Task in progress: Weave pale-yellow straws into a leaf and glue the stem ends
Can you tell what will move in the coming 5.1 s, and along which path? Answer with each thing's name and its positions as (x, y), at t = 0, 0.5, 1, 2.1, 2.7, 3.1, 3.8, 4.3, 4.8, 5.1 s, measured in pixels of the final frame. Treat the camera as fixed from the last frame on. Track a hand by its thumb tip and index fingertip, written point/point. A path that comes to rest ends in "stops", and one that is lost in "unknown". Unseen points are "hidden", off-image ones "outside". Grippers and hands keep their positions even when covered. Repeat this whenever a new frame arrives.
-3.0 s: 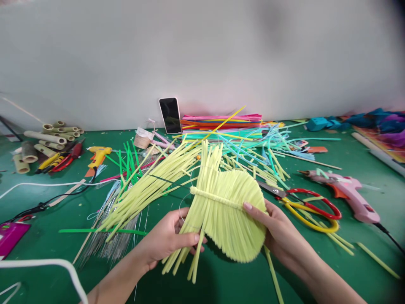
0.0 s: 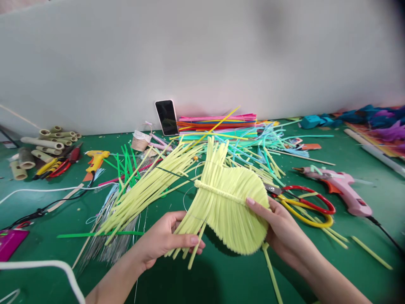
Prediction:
pale-yellow woven straw leaf: (227, 200) (223, 202) (221, 202) (222, 206) (219, 211) (219, 211) (219, 209) (253, 169) (226, 229) (219, 223)
left hand: (203, 239)/(202, 226) (201, 231)/(201, 223) (199, 229)/(198, 222) (192, 217)/(188, 216) (191, 221)/(186, 223) (189, 222)/(185, 221) (193, 216)/(191, 215) (162, 185)/(180, 190) (159, 199)/(193, 199) (179, 222)/(191, 194)
right hand: (244, 197)/(240, 188) (241, 199)/(236, 189) (240, 201)/(236, 189) (242, 202)/(239, 186) (240, 203)/(235, 192) (239, 205)/(236, 189) (243, 200)/(234, 190) (268, 194)/(264, 173) (257, 222)/(257, 224) (245, 213)/(248, 178)

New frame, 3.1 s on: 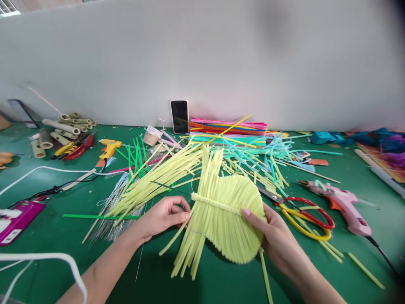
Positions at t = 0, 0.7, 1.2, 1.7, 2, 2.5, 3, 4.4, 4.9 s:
pale-yellow woven straw leaf: (222, 210) (223, 208) (259, 175) (229, 226) (223, 220) (202, 183) (206, 189) (205, 183) (201, 180)
left hand: (194, 217)/(189, 215) (198, 211)/(195, 210) (171, 180)/(187, 186) (170, 191)/(200, 196) (187, 214)/(198, 191) (188, 208)/(188, 184) (194, 212)/(194, 191) (197, 209)/(194, 187) (194, 206)/(191, 185)
right hand: (242, 206)/(239, 193) (247, 203)/(238, 193) (271, 201)/(269, 181) (259, 224)/(259, 226) (248, 215)/(253, 183) (240, 210)/(224, 214) (226, 226)/(230, 247) (200, 241)/(186, 256) (180, 235)/(169, 248)

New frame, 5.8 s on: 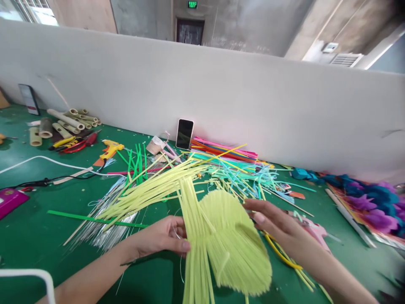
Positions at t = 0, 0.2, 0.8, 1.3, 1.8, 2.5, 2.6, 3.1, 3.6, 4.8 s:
pale-yellow woven straw leaf: (220, 241) (222, 245) (189, 192) (190, 193) (188, 197) (192, 202) (192, 202) (185, 197) stops
left hand: (191, 248)/(201, 232) (195, 253)/(205, 237) (184, 208)/(188, 195) (189, 216)/(190, 207) (194, 218)/(194, 213) (196, 222)/(199, 223) (196, 222)/(198, 224) (187, 215)/(193, 216) (187, 214)/(194, 212) (189, 213)/(192, 207)
right hand: (253, 215)/(243, 208) (236, 207)/(229, 203) (219, 224)/(214, 227) (194, 249)/(193, 259) (208, 234)/(209, 237) (201, 236)/(200, 230) (203, 236)/(203, 238) (211, 232)/(206, 232) (211, 240)/(206, 231) (231, 228)/(231, 220)

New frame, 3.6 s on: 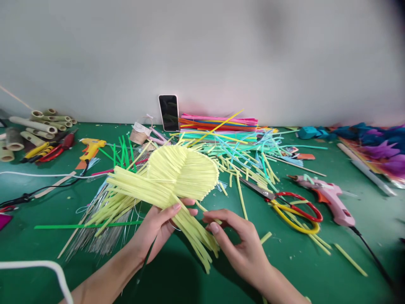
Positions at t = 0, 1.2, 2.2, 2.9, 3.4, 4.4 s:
pale-yellow woven straw leaf: (175, 184) (174, 183) (184, 189) (178, 186) (173, 182) (167, 177)
left hand: (181, 204)/(189, 200) (183, 202)/(187, 194) (190, 212)/(196, 212) (184, 205)/(190, 201) (182, 202)/(184, 195) (178, 199)/(184, 194)
right hand: (212, 226)/(205, 217) (232, 210)/(232, 200) (199, 202)/(196, 215) (206, 199)/(202, 208) (261, 202)/(250, 196) (315, 194)/(339, 202)

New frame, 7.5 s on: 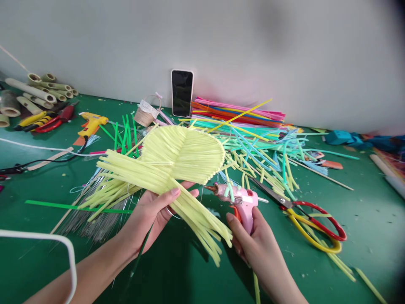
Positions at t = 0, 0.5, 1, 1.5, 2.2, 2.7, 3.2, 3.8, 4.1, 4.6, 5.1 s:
pink hot glue gun: (242, 201) (242, 201) (242, 201) (243, 201) (242, 202) (242, 202) (243, 202) (242, 202) (243, 202) (243, 203) (261, 195)
left hand: (181, 186)/(187, 177) (182, 186)/(187, 173) (182, 185)/(188, 176) (181, 186)/(187, 174) (182, 184)/(187, 175) (183, 185)/(188, 176) (182, 185)/(188, 178) (180, 185)/(182, 170) stops
right hand: (225, 210)/(240, 221) (226, 210)/(240, 221) (226, 210)/(241, 221) (225, 209)/(241, 220) (225, 211)/(239, 221) (225, 210)/(240, 220) (225, 210)/(239, 220) (224, 212)/(239, 222) (225, 210)/(239, 221) (226, 210)/(239, 221) (242, 205)/(252, 213)

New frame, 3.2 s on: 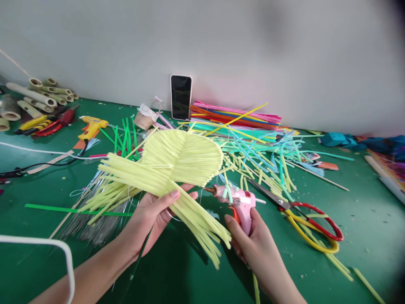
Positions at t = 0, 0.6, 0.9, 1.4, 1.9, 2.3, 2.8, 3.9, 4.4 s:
pale-yellow woven straw leaf: (173, 170) (172, 169) (172, 170) (172, 169) (171, 169) (172, 171) (176, 172) (188, 183) (188, 181)
pink hot glue gun: (240, 203) (240, 203) (241, 203) (241, 204) (258, 196) (328, 189) (317, 192) stops
left hand: (182, 187)/(187, 180) (180, 187)/(181, 172) (180, 188)/(181, 171) (179, 188)/(181, 171) (178, 188)/(179, 170) (180, 189)/(179, 172) (185, 192)/(176, 173) (196, 202)/(195, 184) (195, 203)/(197, 195)
right hand: (224, 212)/(238, 221) (223, 213)/(238, 223) (224, 211)/(238, 222) (225, 212)/(238, 222) (240, 206)/(250, 214) (307, 192)/(312, 204) (281, 191)/(326, 179) (247, 199)/(247, 189) (240, 211)/(238, 209)

